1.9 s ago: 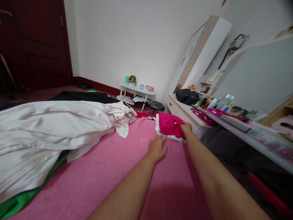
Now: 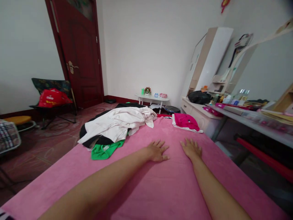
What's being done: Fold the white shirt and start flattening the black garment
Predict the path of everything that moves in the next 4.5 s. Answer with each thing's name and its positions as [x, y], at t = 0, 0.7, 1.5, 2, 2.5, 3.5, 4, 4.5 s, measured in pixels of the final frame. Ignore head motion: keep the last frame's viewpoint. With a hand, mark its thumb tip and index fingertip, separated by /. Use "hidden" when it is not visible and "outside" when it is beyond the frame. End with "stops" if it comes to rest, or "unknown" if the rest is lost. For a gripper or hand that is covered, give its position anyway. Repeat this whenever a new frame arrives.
white T-shirt with yellow and pink letters: [114, 123] [119, 122] [158, 152] [158, 167] [159, 169] [163, 159] [161, 167] [167, 150]
left hand: [171, 158]/[169, 146] [112, 115]/[110, 112] [196, 190]/[192, 187] [153, 140]/[153, 136] [154, 142]/[154, 143] [150, 133]/[152, 129] [158, 149]/[156, 144] [153, 147]/[155, 146]
right hand: [182, 141]/[187, 139] [183, 142]/[187, 139] [187, 141]/[185, 142] [171, 139]/[171, 138] [170, 139]/[173, 143] [190, 129]/[190, 126] [167, 156]/[163, 147] unknown

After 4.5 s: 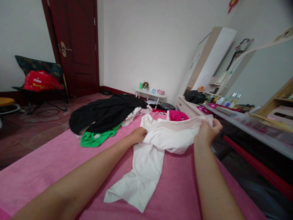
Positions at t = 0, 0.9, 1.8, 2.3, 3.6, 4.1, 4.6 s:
white T-shirt with yellow and pink letters: [158, 144] [161, 138] [151, 131] [148, 131] [170, 127] [172, 116] [153, 128]
left hand: [145, 139]/[148, 138] [146, 140]/[151, 136] [122, 103]/[122, 99] [117, 104]/[119, 101] unknown

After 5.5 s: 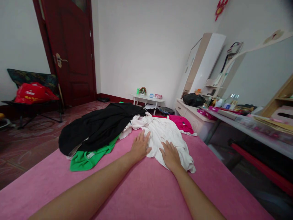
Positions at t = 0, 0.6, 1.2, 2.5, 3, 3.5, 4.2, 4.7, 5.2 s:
white T-shirt with yellow and pink letters: [163, 137] [162, 137] [164, 139] [158, 170] [164, 169] [157, 163] [156, 164] [157, 165] [155, 165]
left hand: [150, 148]/[150, 134] [151, 147]/[152, 140] [145, 152]/[150, 145] [147, 177]/[154, 175] [158, 157]/[156, 146] [141, 131]/[144, 124] [138, 131]/[138, 126] [125, 163]/[127, 163] [144, 133]/[143, 123]
right hand: [161, 149]/[162, 143] [161, 148]/[162, 142] [177, 158]/[170, 149] [186, 180]/[177, 168] [211, 144]/[210, 143] [183, 134]/[180, 131] [184, 132]/[183, 129] [194, 170]/[191, 171] [168, 144]/[170, 136]

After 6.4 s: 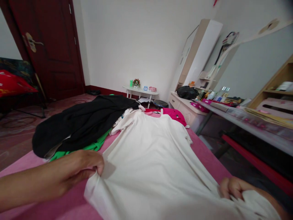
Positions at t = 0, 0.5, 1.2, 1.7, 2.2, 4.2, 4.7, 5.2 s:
white T-shirt with yellow and pink letters: [153, 162] [153, 165] [158, 158] [151, 161] [144, 160] [146, 169] [160, 156] [163, 156]
right hand: [241, 202]/[232, 200] [202, 174]/[192, 166] [190, 132]/[189, 130] [152, 131]/[153, 127] [153, 131]/[154, 127] [159, 117]/[160, 117] [172, 119]/[170, 118] [176, 126]/[179, 121]

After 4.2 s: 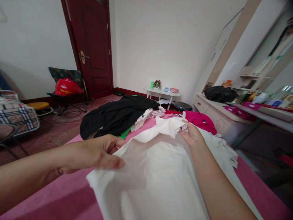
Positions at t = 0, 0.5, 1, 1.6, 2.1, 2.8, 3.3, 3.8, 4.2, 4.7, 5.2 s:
white T-shirt with yellow and pink letters: [165, 171] [180, 162] [184, 163] [181, 153] [180, 165] [186, 176] [193, 178] [188, 175] [179, 176] [184, 178] [176, 162]
left hand: [129, 167]/[132, 164] outside/[182, 218] [172, 146]/[173, 138] [171, 145]/[166, 135] [170, 145]/[165, 134] [171, 148]/[170, 141] [176, 152]/[178, 146] [175, 151]/[177, 145] [169, 144]/[174, 133] [172, 129]/[176, 131] [168, 121]/[171, 120]
right hand: [181, 120]/[182, 119] [198, 124]/[194, 123] [203, 132]/[206, 126] [169, 122]/[171, 122] [166, 126]/[166, 120] outside/[173, 205] unknown

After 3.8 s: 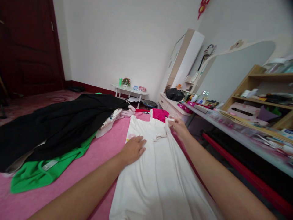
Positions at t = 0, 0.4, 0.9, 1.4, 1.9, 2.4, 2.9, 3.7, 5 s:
white T-shirt with yellow and pink letters: [156, 165] [149, 169] [153, 170] [147, 157] [145, 152] [146, 150] [146, 152] [144, 157] [146, 167]
left hand: [145, 148]/[147, 141] [139, 143]/[144, 131] [141, 128]/[146, 128] [138, 120]/[141, 119] [137, 124]/[134, 122] [140, 130]/[143, 125] [139, 129]/[140, 125] [136, 128]/[138, 126] outside
right hand: [169, 122]/[171, 120] [195, 192]/[192, 179] [206, 196]/[212, 200] [146, 206]/[147, 199] [155, 125]/[154, 122] [154, 124]/[153, 123] [153, 121]/[154, 118] [141, 123]/[140, 119] outside

